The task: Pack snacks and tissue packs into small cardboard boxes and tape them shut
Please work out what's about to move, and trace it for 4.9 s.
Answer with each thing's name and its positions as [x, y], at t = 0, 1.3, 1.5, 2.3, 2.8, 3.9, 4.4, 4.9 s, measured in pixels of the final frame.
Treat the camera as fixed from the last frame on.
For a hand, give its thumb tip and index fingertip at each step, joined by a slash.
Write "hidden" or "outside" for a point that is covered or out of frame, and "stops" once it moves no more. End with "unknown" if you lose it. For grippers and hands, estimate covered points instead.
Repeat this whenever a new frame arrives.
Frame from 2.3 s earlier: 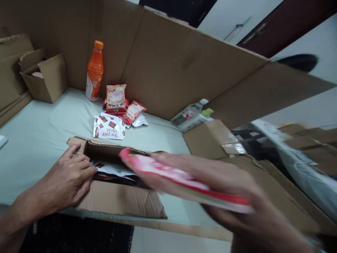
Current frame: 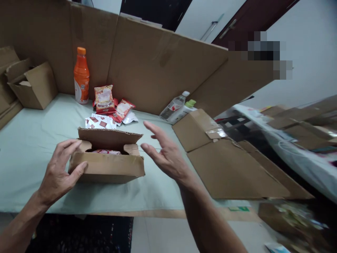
small cardboard box: [110, 160] [176, 155] [187, 133] [189, 129] stops
small cardboard box: [34, 85] [34, 85] [34, 85] [34, 85] [35, 87] [95, 170] [95, 173] [100, 176]
left hand: [83, 160]/[84, 142] [107, 168]/[113, 154] [105, 171]/[108, 160] [90, 156]/[90, 141] [37, 85]/[29, 81] [49, 179]/[64, 182] [53, 189]/[75, 174] [55, 186]/[57, 194]
right hand: [141, 146]/[138, 129] [188, 168]/[188, 154] [189, 137]/[193, 130] [119, 164]/[118, 156] [110, 172]/[107, 159] [120, 189]/[119, 166] [124, 209]/[116, 171] [115, 197]/[115, 184]

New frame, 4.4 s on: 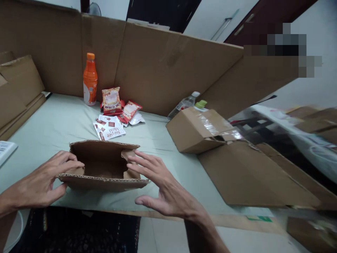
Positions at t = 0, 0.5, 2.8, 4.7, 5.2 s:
small cardboard box: [104, 167] [110, 169] [113, 158] [116, 164] [120, 156]
red and yellow snack bag: [111, 100] [111, 100] [150, 97] [114, 167] [114, 167]
left hand: [65, 181]/[85, 169] [68, 177]/[70, 185] [69, 176]/[77, 181] [77, 178]/[88, 175] [77, 178]/[95, 165]
right hand: [131, 203]/[124, 167] [124, 186]/[122, 180] [159, 102]/[163, 105] [139, 126]/[133, 126] [120, 125]/[115, 124]

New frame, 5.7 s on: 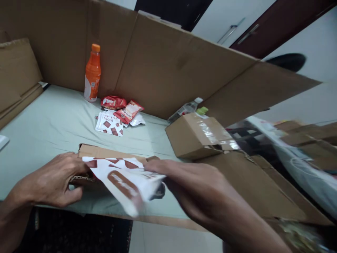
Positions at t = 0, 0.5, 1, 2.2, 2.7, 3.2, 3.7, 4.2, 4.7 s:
small cardboard box: [117, 167] [112, 177] [111, 173] [120, 162] [122, 161] [119, 179] [118, 182] [111, 177] [114, 173]
white Super Meal pouch: [126, 180] [123, 180] [111, 162] [115, 166] stops
white Super Meal pouch: [110, 124] [110, 124] [110, 124] [110, 124] [106, 135] [108, 134] [133, 165] [104, 157] [113, 157]
left hand: [78, 184]/[87, 181] [79, 184]/[82, 183] [78, 181]/[78, 181] [86, 181]/[96, 181] [86, 180]/[95, 181] [81, 184]/[89, 181] [82, 183]/[92, 180] [82, 184]/[89, 182] [77, 179]/[82, 156]
right hand: [165, 174]/[142, 172] [166, 180]/[152, 191] [144, 165]/[136, 169] [126, 120]/[122, 115] [111, 131]/[113, 127] [114, 137]/[116, 135] [164, 171]/[153, 179] [123, 163]/[121, 163] [140, 152]/[129, 151]

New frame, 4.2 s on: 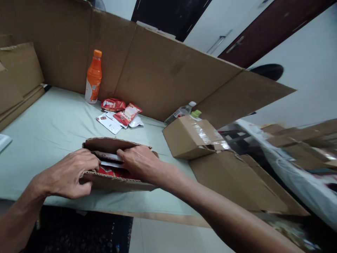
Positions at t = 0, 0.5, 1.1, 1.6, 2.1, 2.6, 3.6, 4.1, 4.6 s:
small cardboard box: [118, 169] [121, 165] [117, 165] [115, 163] [106, 163] [199, 177] [215, 176] stops
white Super Meal pouch: [107, 155] [116, 156] [116, 156] [116, 156] hidden hidden hidden hidden hidden
small cardboard box: [8, 90] hidden hidden hidden hidden hidden hidden [103, 143] [107, 141]
left hand: [87, 179]/[94, 178] [83, 175]/[89, 152] [91, 173]/[96, 165] [93, 159]/[93, 136] [91, 159]/[100, 150] [102, 169]/[107, 159] unknown
right hand: [125, 161]/[122, 161] [141, 150]/[131, 149] [157, 170]/[148, 168] [158, 152]/[148, 139] [126, 189]/[118, 154] [213, 189]/[227, 179] [116, 178]/[111, 170] [136, 145]/[134, 144] [125, 112]/[127, 111]

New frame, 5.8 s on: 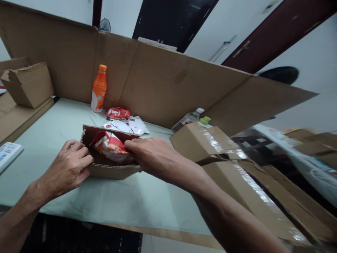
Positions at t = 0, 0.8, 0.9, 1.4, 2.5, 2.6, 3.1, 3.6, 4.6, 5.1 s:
small cardboard box: [112, 155] [116, 157] [117, 159] [117, 148] [113, 169] [111, 166] [112, 167] [112, 163] [109, 164] [112, 159]
red and white snack bag: [110, 145] [114, 161] stops
red and yellow snack bag: [118, 113] [118, 113] [117, 113] [140, 106] [114, 142] [112, 145] [122, 143] [100, 154] [111, 152] [111, 152]
white Super Meal pouch: [140, 126] [140, 126] [140, 126] [140, 126] [140, 126] [140, 126] [140, 126] [140, 126] [140, 126] [146, 138]
left hand: [86, 162]/[88, 167] [90, 175]/[92, 176] [89, 178]/[95, 177] [109, 171]/[121, 150] [103, 184]/[125, 162] [103, 186]/[124, 162] [99, 194]/[108, 172] [100, 194]/[109, 175] [85, 191]/[109, 166] [91, 185]/[115, 167]
right hand: [138, 153]/[133, 158] [129, 118]/[125, 111] [125, 119]/[122, 110] [147, 116]/[142, 116] [148, 152]/[132, 149] [144, 153]/[127, 149] [149, 154]/[144, 158] [115, 164]/[117, 159] [151, 142]/[149, 131] [146, 146]/[144, 145]

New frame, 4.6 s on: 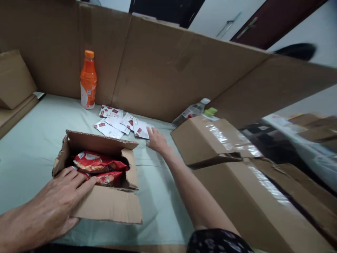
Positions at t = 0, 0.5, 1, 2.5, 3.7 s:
small cardboard box: [99, 174] [100, 172] [97, 172] [185, 140] [180, 137]
white Super Meal pouch: [143, 130] [143, 137] [143, 146] stops
small cardboard box: [15, 77] [15, 77] [15, 77] hidden [19, 93]
left hand: [70, 212]/[98, 179] [74, 208]/[103, 185] [61, 169]/[62, 152] [110, 204]/[120, 190] [13, 97]/outside
right hand: [149, 140]/[147, 128] [144, 145]/[141, 143] [134, 186]/[129, 166] [189, 145]/[207, 140] [115, 150]/[116, 142]

